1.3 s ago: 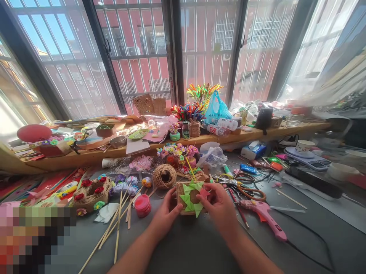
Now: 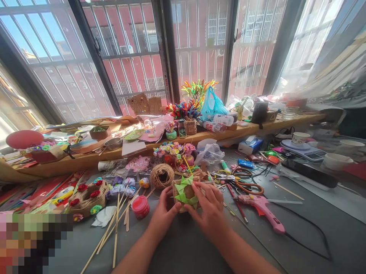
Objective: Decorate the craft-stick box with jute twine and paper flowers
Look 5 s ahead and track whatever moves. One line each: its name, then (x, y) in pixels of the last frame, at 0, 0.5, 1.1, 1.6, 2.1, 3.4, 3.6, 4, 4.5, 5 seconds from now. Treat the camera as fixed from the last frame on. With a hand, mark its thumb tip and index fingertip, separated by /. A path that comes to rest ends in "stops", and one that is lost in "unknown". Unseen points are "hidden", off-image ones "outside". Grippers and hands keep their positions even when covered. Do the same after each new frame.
green paper star ring: (187, 193) (185, 190) (187, 191) (191, 192) (185, 196) (187, 200) (189, 204) (188, 203) (190, 204) (186, 205)
left hand: (179, 201)/(174, 187) (180, 203)/(175, 188) (180, 202)/(175, 188) (180, 202)/(175, 188) (183, 205)/(175, 185) (179, 200)/(173, 185) (182, 203)/(173, 185) (180, 201)/(170, 184) (182, 203)/(170, 184) (164, 209)/(163, 199)
right hand: (188, 203)/(190, 184) (192, 205)/(183, 191) (190, 205)/(189, 187) (192, 204)/(191, 187) (189, 209)/(186, 194) (194, 203)/(197, 184) (197, 200)/(198, 184) (195, 200)/(197, 190) (195, 202)/(201, 205) (197, 205)/(201, 208)

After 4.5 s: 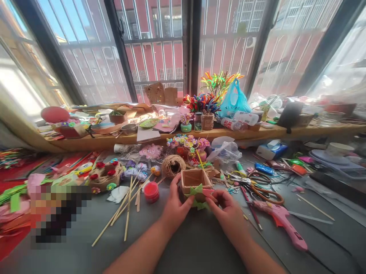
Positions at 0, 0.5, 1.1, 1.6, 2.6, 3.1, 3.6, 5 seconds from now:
green paper star ring: (200, 197) (197, 196) (185, 219) (187, 230) (212, 200) (201, 201) (194, 191) (193, 203)
left hand: (191, 194)/(180, 175) (175, 197)/(174, 187) (178, 213)/(177, 214) (185, 218)/(182, 228) (183, 198)/(176, 179) (190, 191)/(183, 174) (186, 192)/(182, 172) (184, 203)/(179, 190)
right hand: (205, 196)/(210, 200) (209, 199)/(212, 203) (194, 216)/(195, 217) (189, 219)/(185, 221) (221, 197)/(220, 197) (210, 196)/(209, 195) (200, 185)/(201, 185) (212, 187)/(207, 184)

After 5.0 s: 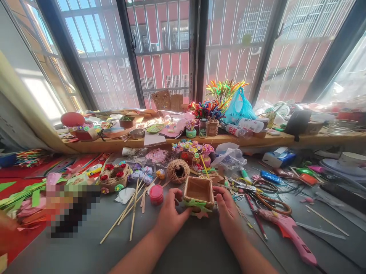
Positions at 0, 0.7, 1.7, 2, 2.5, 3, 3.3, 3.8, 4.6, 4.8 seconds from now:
square craft-stick box: (199, 194) (202, 197) (200, 198) (198, 200) (198, 199) (198, 199) (198, 199) (201, 203) (210, 211) (211, 211)
green paper star ring: (198, 208) (161, 153) (163, 163) stops
blue and white paper flower on a stick: (149, 171) (149, 171) (149, 171) (149, 171) (149, 167) (152, 171) (152, 168) (155, 152) (196, 220) (197, 221)
left hand: (190, 207)/(184, 194) (160, 153)/(155, 153) (143, 190)/(136, 200) (144, 184)/(142, 184) (141, 173)/(140, 176) (144, 175)/(142, 181) (147, 174)/(144, 176) (153, 161)/(152, 165) (182, 209)/(188, 211) (181, 211)/(186, 214)
right hand: (217, 192)/(212, 189) (216, 191)/(212, 191) (211, 201)/(211, 189) (210, 201)/(210, 191) (210, 200)/(209, 192) (210, 200)/(208, 193) (209, 199)/(208, 192) (217, 194)/(210, 188) (220, 185)/(215, 187) (218, 208)/(217, 192)

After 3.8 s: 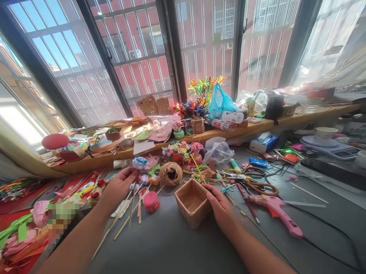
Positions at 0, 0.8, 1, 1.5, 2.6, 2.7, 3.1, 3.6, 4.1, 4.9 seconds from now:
square craft-stick box: (193, 203) (203, 210) (199, 210) (199, 210) (201, 212) (201, 211) (201, 206) (197, 198) stops
blue and white paper flower on a stick: (140, 163) (183, 222) (183, 223) (196, 247) hidden hidden hidden hidden hidden hidden
green, yellow and white paper flower: hidden (196, 179) (196, 179) (196, 179) (196, 180) (197, 179) (172, 175) (186, 205) (190, 206) (173, 197)
left hand: (140, 172)/(141, 175) (173, 214)/(178, 214) (172, 216)/(176, 218) (182, 241)/(190, 237) (197, 187)/(202, 175) (198, 187)/(202, 175) (176, 180)/(172, 169) (189, 210)/(186, 202) (191, 209)/(191, 203) (176, 200)/(174, 191)
right hand: (207, 191)/(202, 187) (210, 182)/(206, 184) (206, 205)/(205, 190) (192, 257)/(187, 229) (220, 226)/(212, 222) (220, 227)/(210, 221) (213, 210)/(207, 207) (203, 201)/(199, 198) (195, 211)/(198, 200) (212, 209)/(208, 208)

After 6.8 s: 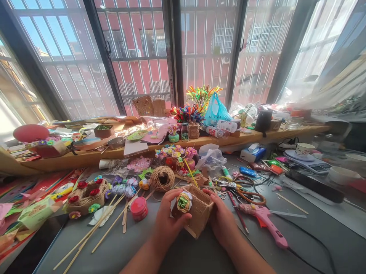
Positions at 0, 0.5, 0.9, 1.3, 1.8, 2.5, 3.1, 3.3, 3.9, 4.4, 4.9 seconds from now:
square craft-stick box: (195, 211) (193, 207) (192, 207) (188, 207) (185, 213) (185, 216) (189, 210) (190, 206) (186, 216) stops
green, yellow and white paper flower: (184, 202) (171, 191) (171, 191) (167, 185) (173, 190) (173, 190) (162, 193) (163, 210) (170, 240) (205, 221) (206, 200)
left hand: (188, 213)/(181, 195) (174, 196)/(170, 185) (173, 196)/(170, 185) (169, 190)/(163, 179) (175, 199)/(172, 184) (175, 197)/(170, 185) (165, 201)/(157, 188) (164, 219)/(159, 202) (164, 246)/(163, 233) (134, 230)/(138, 218) (112, 225)/(114, 226)
right hand: (211, 194)/(202, 190) (206, 200)/(202, 187) (205, 204)/(201, 188) (195, 222)/(201, 187) (192, 230)/(196, 190) (196, 226)/(198, 190) (196, 214)/(201, 189) (198, 209)/(204, 187) (192, 247)/(191, 218) (202, 232)/(203, 208) (208, 207)/(202, 192)

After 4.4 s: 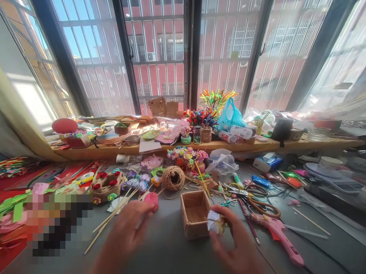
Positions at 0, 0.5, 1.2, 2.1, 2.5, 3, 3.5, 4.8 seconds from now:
square craft-stick box: (196, 214) (196, 214) (196, 214) (198, 212) (202, 224) (202, 226) (202, 226) (200, 224)
green, yellow and white paper flower: (216, 222) (216, 203) hidden (214, 204) stops
yellow and white paper flower on a stick: (156, 181) (156, 181) (211, 194) (226, 171) (201, 165) (191, 173) (191, 172) (191, 176)
left hand: (149, 219)/(153, 210) (127, 213)/(128, 215) (156, 217)/(159, 217) (195, 243)/(182, 191) (195, 257)/(190, 197) (194, 258)/(189, 197) (195, 257)/(190, 196) (193, 253)/(191, 197)
right hand: (212, 232)/(214, 209) (217, 210)/(212, 195) (220, 216)/(213, 198) (209, 180)/(206, 183) (189, 179)/(188, 182) (186, 195)/(185, 196) (187, 197)/(182, 199) (214, 196)/(211, 195)

